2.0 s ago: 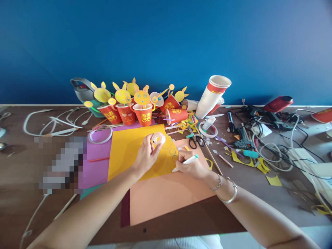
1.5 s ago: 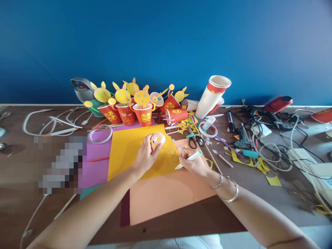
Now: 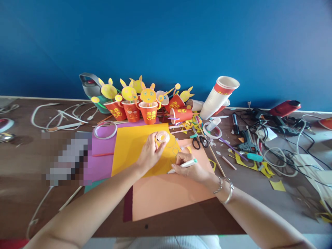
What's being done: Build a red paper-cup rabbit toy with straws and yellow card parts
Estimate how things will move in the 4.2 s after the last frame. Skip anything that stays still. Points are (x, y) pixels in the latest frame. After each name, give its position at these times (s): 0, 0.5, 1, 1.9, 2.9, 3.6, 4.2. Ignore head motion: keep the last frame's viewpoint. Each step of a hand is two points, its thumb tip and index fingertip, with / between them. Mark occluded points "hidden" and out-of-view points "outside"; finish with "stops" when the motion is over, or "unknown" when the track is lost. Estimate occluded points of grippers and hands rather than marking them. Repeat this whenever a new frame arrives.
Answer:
white pen with teal end: (184, 165) (182, 165) (182, 163) (182, 161) (185, 164) (184, 166) (184, 132)
right hand: (172, 167)/(181, 168) (170, 168)/(179, 168) (170, 165)/(179, 165) (170, 160)/(178, 162) (178, 162)/(182, 164) (175, 165)/(183, 166) (184, 124)/(192, 133)

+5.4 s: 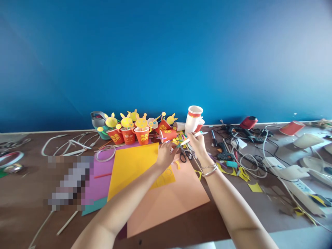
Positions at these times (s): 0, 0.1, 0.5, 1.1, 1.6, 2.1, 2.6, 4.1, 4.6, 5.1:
yellow card sheet: (138, 168) (138, 168) (138, 168) (138, 168) (138, 168) (142, 170) (142, 176) (133, 131) (114, 144) (120, 145)
white pen with teal end: (189, 140) (188, 140) (183, 143) (173, 143) stops
black-handled scissors: (185, 153) (185, 153) (185, 153) (183, 154) (185, 151) (178, 150) (177, 153) (181, 135) (157, 157) (157, 156)
left hand: (176, 148)/(176, 147) (175, 149)/(175, 148) (173, 151)/(174, 153) (161, 147)/(162, 148) (157, 145)/(157, 146) (157, 150)/(156, 142) (153, 146)/(156, 142) (151, 148)/(155, 157) (139, 145)/(149, 150) (144, 148)/(155, 154)
right hand: (187, 133)/(191, 140) (186, 134)/(190, 140) (176, 138)/(182, 145) (183, 150)/(184, 150) (190, 152)/(188, 151) (182, 154)/(181, 155) (179, 156)/(173, 155) (175, 141)/(177, 135) (154, 162)/(157, 165) (152, 162)/(154, 164)

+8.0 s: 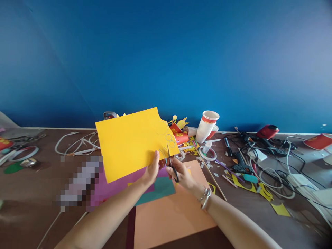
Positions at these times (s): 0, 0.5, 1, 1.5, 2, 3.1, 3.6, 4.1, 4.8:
yellow card sheet: (135, 143) (136, 143) (136, 141) (137, 142) (138, 142) (137, 140) (138, 140) (138, 139) (139, 137)
left hand: (157, 150)/(163, 164) (157, 150)/(162, 164) (157, 149)/(160, 164) (157, 149)/(162, 164) (157, 150)/(161, 165) (156, 149)/(164, 160) (157, 149)/(163, 157) stops

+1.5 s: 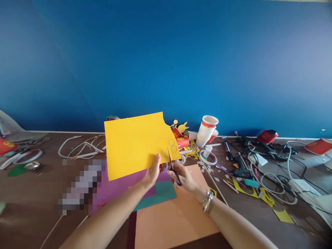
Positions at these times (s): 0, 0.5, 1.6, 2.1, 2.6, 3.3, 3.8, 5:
left hand: (159, 153)/(163, 168) (158, 153)/(162, 168) (158, 153)/(165, 164) stops

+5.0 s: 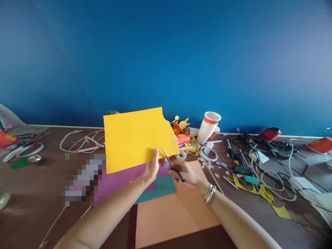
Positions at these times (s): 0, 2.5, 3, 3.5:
yellow card sheet: (139, 139) hidden (135, 149) (137, 150)

